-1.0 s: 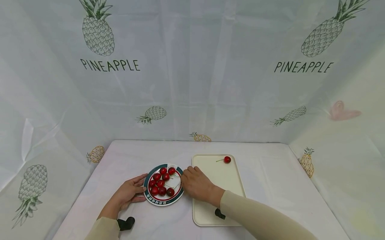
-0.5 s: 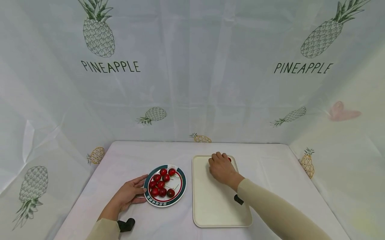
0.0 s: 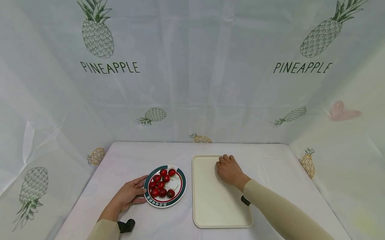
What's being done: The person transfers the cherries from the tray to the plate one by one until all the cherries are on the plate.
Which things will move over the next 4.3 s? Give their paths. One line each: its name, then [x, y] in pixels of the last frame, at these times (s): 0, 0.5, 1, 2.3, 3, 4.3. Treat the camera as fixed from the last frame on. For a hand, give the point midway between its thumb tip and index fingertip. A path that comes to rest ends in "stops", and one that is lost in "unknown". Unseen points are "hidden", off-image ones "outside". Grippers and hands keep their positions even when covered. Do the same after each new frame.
red cherry with stem: [229, 160] [229, 161] [228, 161] [224, 158] [190, 168] [173, 181]
right hand: [224, 171] [234, 178] [237, 171] [237, 169] [203, 175] [184, 186]

